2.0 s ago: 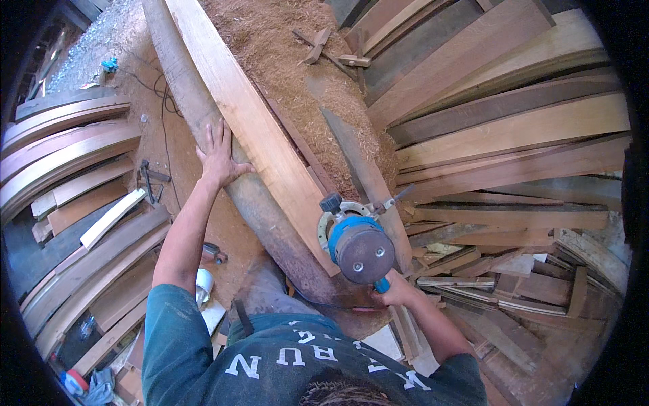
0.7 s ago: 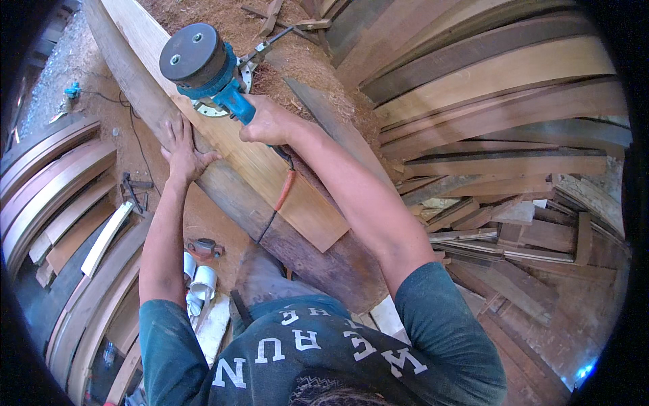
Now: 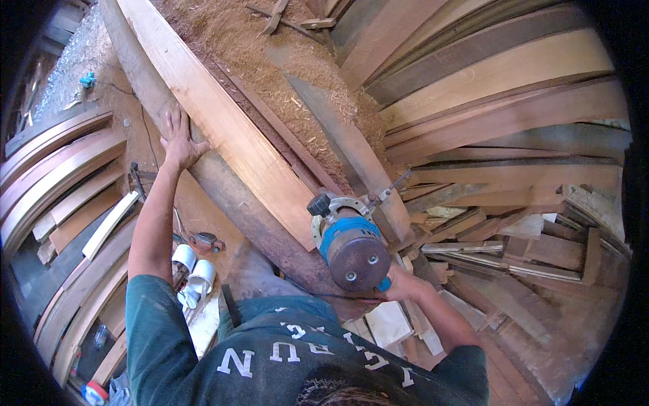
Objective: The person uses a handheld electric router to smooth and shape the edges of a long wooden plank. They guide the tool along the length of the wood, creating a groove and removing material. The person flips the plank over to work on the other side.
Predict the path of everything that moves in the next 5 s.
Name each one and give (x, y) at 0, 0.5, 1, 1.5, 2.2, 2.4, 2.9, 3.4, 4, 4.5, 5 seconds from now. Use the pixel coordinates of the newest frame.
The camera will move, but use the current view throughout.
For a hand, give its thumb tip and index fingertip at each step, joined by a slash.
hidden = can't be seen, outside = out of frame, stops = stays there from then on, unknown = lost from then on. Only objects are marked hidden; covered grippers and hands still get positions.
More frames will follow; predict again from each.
blue electric router: (353, 250) (341, 230) (301, 182) (216, 84) (357, 257) (354, 247) (275, 154) (229, 101) (343, 233) (238, 91) (167, 9)
right hand: (369, 298)/(361, 276) (363, 278)/(355, 260) (333, 244)/(330, 227) (258, 159)/(249, 136) (371, 303)/(365, 277) (368, 294)/(360, 263) (317, 226)/(311, 205) (275, 179)/(264, 155) (361, 284)/(353, 256) (267, 160)/(266, 146) (186, 53)/(187, 43)

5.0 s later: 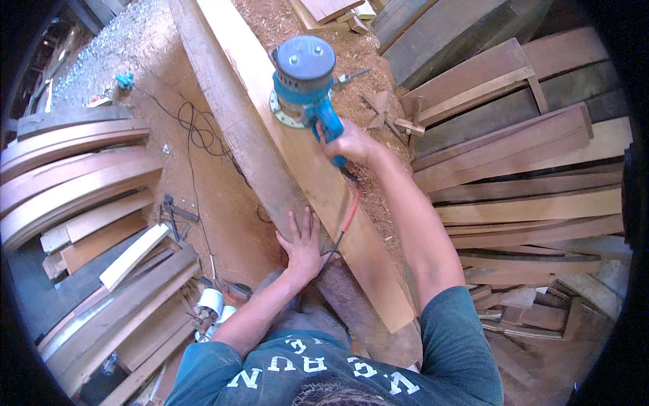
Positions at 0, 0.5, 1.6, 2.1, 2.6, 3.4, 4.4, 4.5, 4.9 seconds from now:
blue electric router: (303, 81) (378, 225) outside (240, 7) (265, 39) outside outside outside (242, 61)
left hand: (331, 256)/(314, 217) (219, 255)/(227, 232) (212, 32)/(202, 27) (209, 34)/(199, 28) (213, 19)/(207, 7) outside outside outside outside
right hand: (326, 156)/(323, 139) (390, 281)/(389, 271) (242, 34)/(244, 28) (244, 44)/(247, 37) (264, 65)/(263, 61) outside outside outside (158, 88)/(180, 90)

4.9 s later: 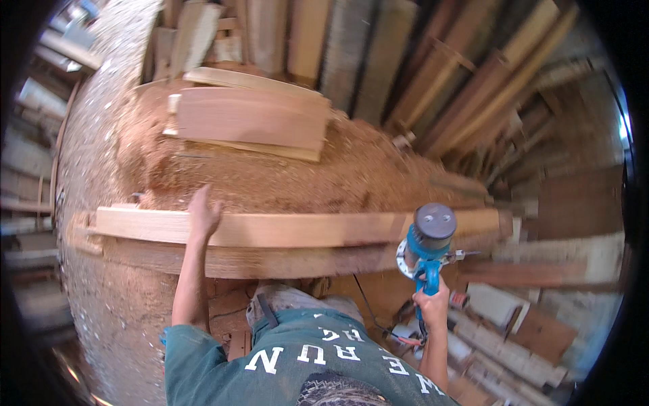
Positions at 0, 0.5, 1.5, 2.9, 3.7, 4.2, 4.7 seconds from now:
blue electric router: (429, 238) (409, 331) (392, 332) (417, 312) (441, 316) (443, 315) hidden
long pale wooden plank: (289, 229) (345, 227) (362, 257) (369, 266) (299, 360) (296, 402) (496, 201)
left hand: (219, 205)/(207, 187) (287, 241)/(283, 214) (323, 253)/(328, 237) (297, 289)/(295, 271) outside unknown
right hand: (416, 294)/(421, 279) (397, 351)/(399, 346) (386, 344)/(385, 344) (416, 324)/(413, 326) (447, 320)/(441, 319) (452, 311)/(447, 309) (456, 309)/(452, 306)

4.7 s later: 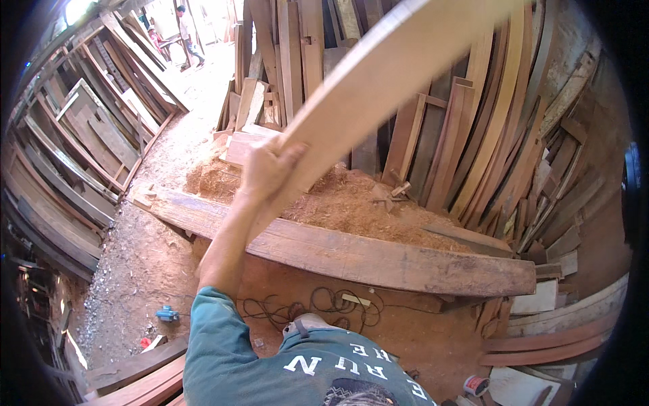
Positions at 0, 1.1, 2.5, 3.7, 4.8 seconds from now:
blue electric router: hidden hidden (393, 354) (402, 324) (213, 156)
long pale wooden plank: (319, 137) (348, 261) (318, 239) (297, 232) (185, 191)
left hand: (302, 147)/(292, 145) (384, 263)/(372, 253) (322, 250)/(341, 229) (300, 242)/(300, 219) (216, 249)/(229, 250)
right hand: (416, 356)/(413, 352) (421, 369)/(420, 366) (405, 343)/(405, 340) (394, 357)/(401, 347) (228, 187)/(229, 177)

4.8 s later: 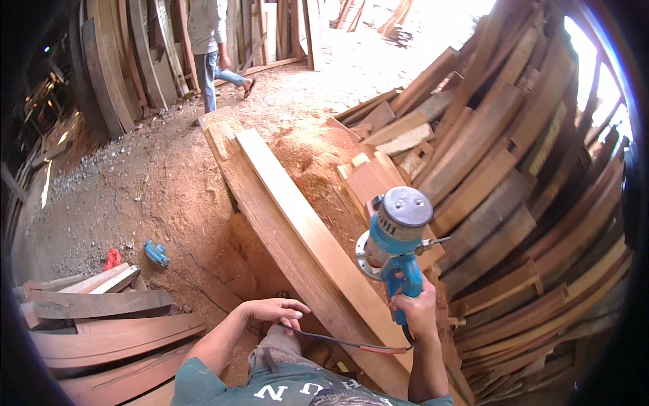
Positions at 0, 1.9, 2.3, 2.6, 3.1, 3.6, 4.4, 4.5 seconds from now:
blue electric router: (396, 231) (306, 193) (292, 169) (282, 154) (274, 143) (267, 133) (259, 122) (259, 118)
left hand: (300, 317)/(308, 315) (265, 193)/(246, 189) stops
right hand: (394, 297)/(398, 279) (318, 223)/(319, 218) (304, 200)/(305, 196) (292, 185)/(293, 181) (284, 172)/(284, 169) (277, 161)/(276, 156) (268, 148)/(267, 143) (266, 143)/(266, 139)

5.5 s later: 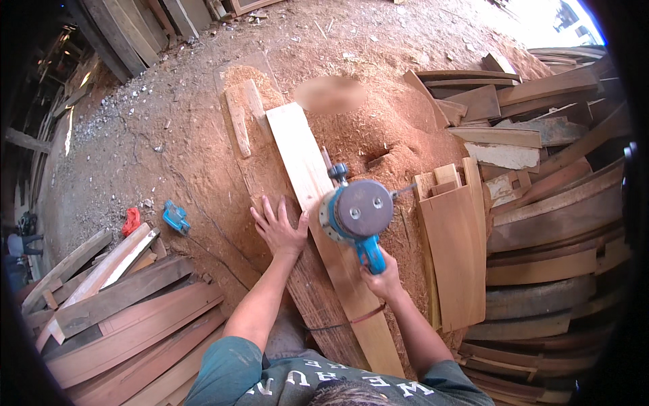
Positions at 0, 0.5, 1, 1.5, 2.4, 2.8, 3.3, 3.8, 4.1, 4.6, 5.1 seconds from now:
blue electric router: (357, 211) (334, 153) (313, 103) (307, 92) (301, 83) (297, 78) (339, 181) (374, 272) (367, 245) (348, 212) (337, 186)
right hand: (361, 267)/(364, 259) (342, 212)/(342, 201) (320, 158)/(320, 151) (316, 146)/(314, 133) (310, 133)/(309, 122) (304, 124)/(305, 117) (348, 239)/(348, 228) (377, 321)/(380, 315) (369, 297)/(372, 289) (358, 271)/(356, 256) (349, 248)/(347, 234)

